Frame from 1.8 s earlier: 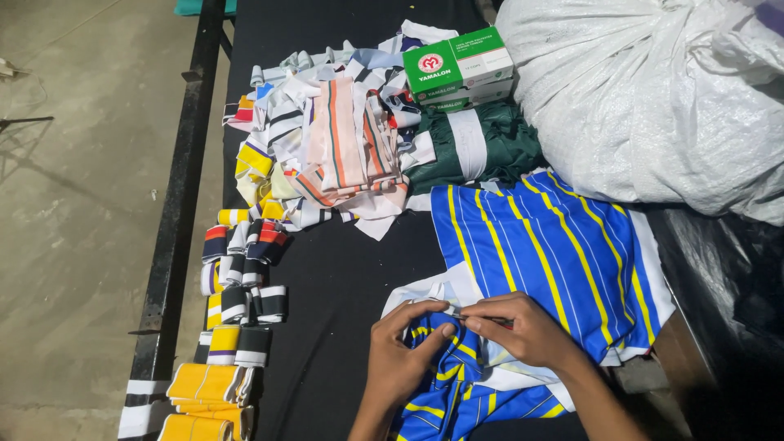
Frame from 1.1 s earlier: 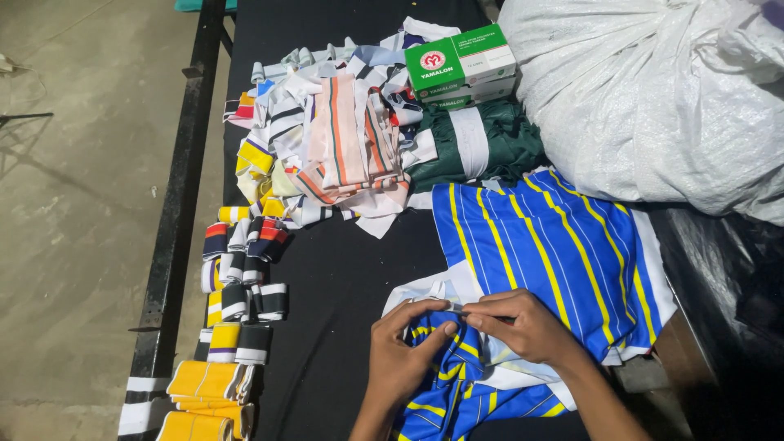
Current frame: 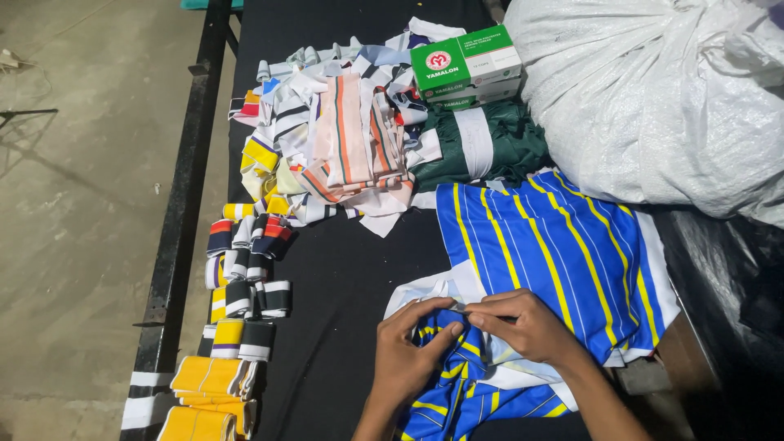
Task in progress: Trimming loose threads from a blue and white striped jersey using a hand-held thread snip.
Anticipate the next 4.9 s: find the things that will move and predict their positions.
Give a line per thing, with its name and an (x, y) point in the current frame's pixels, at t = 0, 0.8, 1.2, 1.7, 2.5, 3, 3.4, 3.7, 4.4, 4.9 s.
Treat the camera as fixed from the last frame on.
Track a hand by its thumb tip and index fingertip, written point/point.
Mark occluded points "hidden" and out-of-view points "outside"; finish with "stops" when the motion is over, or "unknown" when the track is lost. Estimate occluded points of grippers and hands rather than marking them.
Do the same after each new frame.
right hand: (473, 320)/(458, 310) (469, 322)/(455, 311) (471, 319)/(457, 310) (470, 318)/(454, 313) (469, 319)/(453, 312) (469, 318)/(454, 313) (469, 318)/(452, 312) (470, 318)/(455, 321) (471, 318)/(455, 311) (470, 318)/(464, 332)

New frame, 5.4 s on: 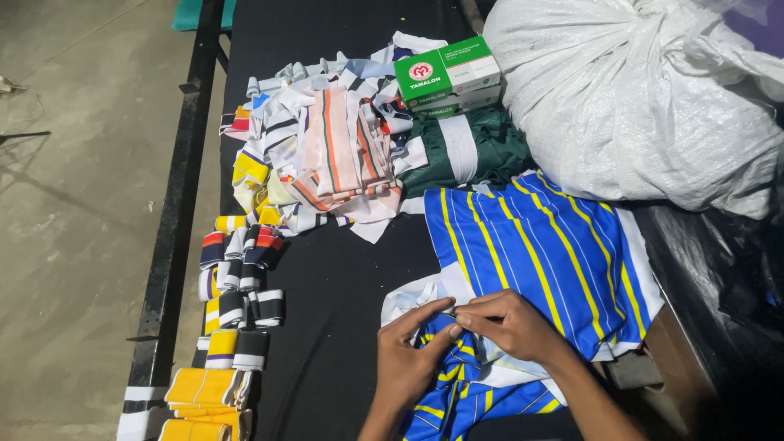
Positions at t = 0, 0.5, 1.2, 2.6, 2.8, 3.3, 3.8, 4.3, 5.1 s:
red-handled thread snip: (468, 312) (468, 313) (469, 314) (476, 308) (470, 318) (498, 298) (494, 295) (508, 283) (477, 324)
left hand: (459, 326)/(451, 301) (460, 327)/(453, 302) (462, 328)/(455, 302) (455, 339)/(449, 287) (447, 337)/(444, 284) (431, 331)/(438, 317) (421, 315)/(428, 329) (429, 313)/(432, 322) (420, 308)/(423, 308)
right hand: (459, 319)/(449, 328) (459, 319)/(449, 329) (458, 320)/(450, 329) (458, 316)/(447, 296) (451, 326)/(448, 330) (481, 309)/(483, 316) (469, 298)/(468, 304) (482, 278)/(479, 277) (461, 330)/(448, 326)

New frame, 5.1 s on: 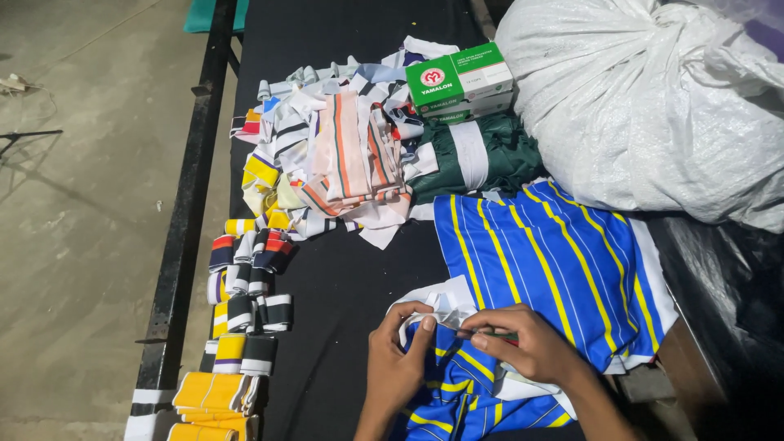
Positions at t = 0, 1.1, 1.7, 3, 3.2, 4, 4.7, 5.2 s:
left hand: (430, 317)/(433, 317) (445, 331)/(446, 319) (454, 338)/(457, 321) (457, 338)/(458, 320) (456, 339)/(457, 319) (462, 343)/(464, 324) (468, 348)/(469, 324) (459, 346)/(462, 317)

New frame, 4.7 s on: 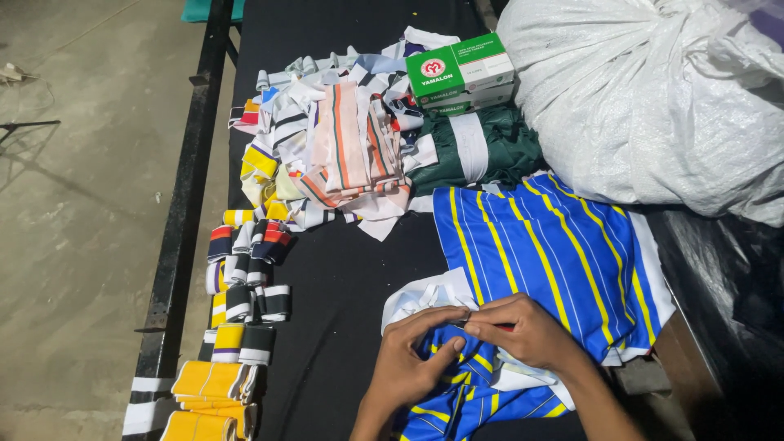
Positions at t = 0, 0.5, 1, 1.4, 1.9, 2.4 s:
red-handled thread snip: (483, 322) (484, 322) (483, 319) (485, 318) (485, 315) (493, 310)
left hand: (465, 338)/(467, 315) (456, 335)/(459, 307) (450, 328)/(450, 286) (449, 330)/(456, 308) (456, 332)/(458, 319) (441, 321)/(445, 311)
right hand: (466, 331)/(459, 333) (478, 329)/(463, 317) (460, 327)/(455, 307) (462, 323)/(460, 310) (462, 322)/(461, 316) (468, 318)/(469, 319)

